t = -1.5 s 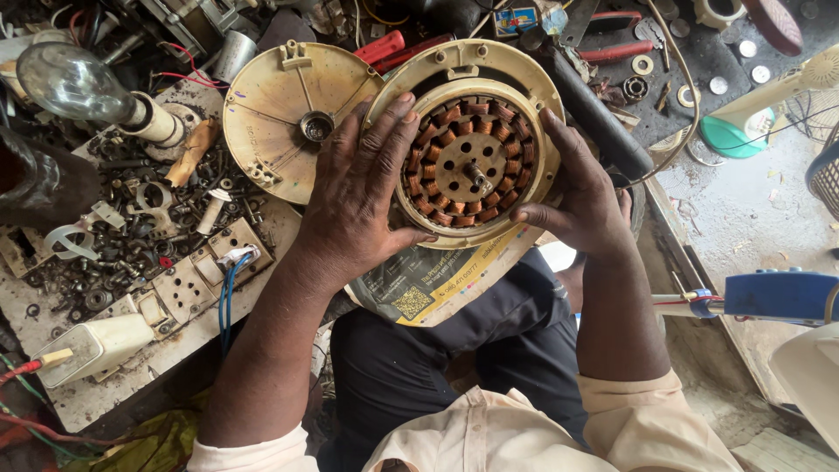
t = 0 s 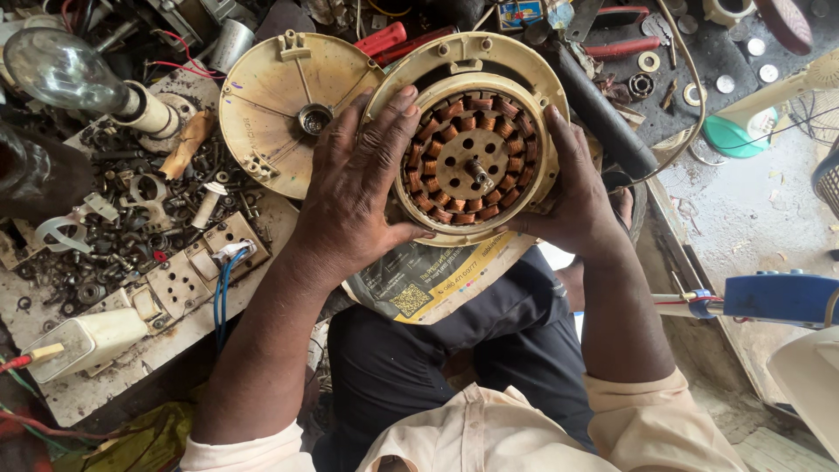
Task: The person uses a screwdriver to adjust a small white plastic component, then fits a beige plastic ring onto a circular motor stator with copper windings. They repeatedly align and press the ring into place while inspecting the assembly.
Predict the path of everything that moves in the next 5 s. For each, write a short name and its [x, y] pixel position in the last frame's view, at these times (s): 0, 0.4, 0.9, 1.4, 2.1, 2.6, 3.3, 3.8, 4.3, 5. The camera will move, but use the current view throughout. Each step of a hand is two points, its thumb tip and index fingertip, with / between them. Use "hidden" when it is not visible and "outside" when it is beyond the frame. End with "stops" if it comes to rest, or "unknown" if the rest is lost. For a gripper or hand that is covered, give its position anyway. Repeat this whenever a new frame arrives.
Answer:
beige plastic ring: [471, 153] [470, 153] [473, 153] [475, 157] [465, 157] [465, 164] [596, 189] [605, 227] [600, 284] [604, 293]
copper-wound motor stator in beige housing: [468, 146] [469, 145] [472, 145] [473, 147] [445, 156] [445, 159] [462, 158] [397, 190] [457, 188] [472, 179]
left hand: [434, 241]/[410, 115] [434, 237]/[408, 113] [433, 239]/[414, 119] [438, 242]/[414, 116] [406, 206]/[373, 101] [395, 184]/[362, 91] [410, 166]/[379, 98] [359, 164]/[331, 116] [460, 133]/[453, 136] [453, 153]/[436, 101]
right hand: [499, 223]/[551, 110] [499, 221]/[548, 111] [495, 226]/[551, 111] [440, 254]/[505, 111] [436, 238]/[489, 99] [436, 236]/[470, 78] [547, 268]/[663, 108] [603, 308]/[664, 156] [665, 361]/[615, 206] [681, 351]/[599, 218]

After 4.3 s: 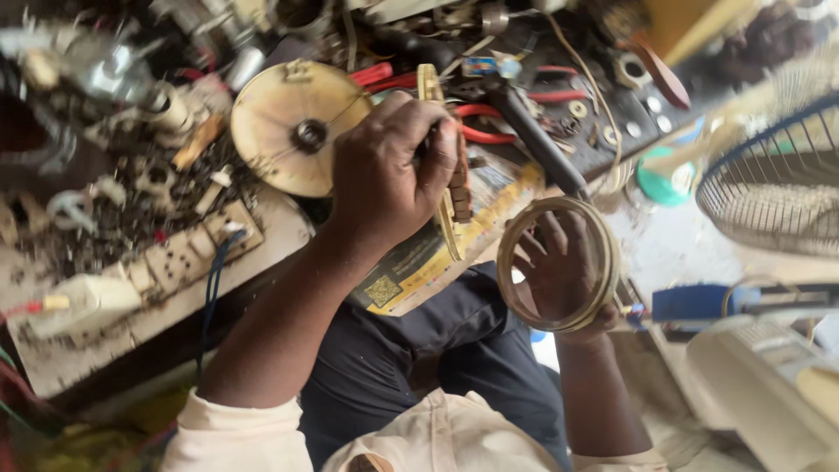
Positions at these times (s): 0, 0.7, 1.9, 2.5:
beige plastic ring: [558, 264] [563, 276] [623, 134] [506, 42]
copper-wound motor stator in beige housing: [446, 164] [456, 161] [415, 152] [421, 172]
left hand: [448, 121]/[443, 125] [442, 140]/[430, 101] [363, 179]/[356, 131] [384, 218]/[379, 177]
right hand: [612, 316]/[566, 204] [624, 310]/[555, 219] [605, 192]/[673, 79] [511, 61]/outside

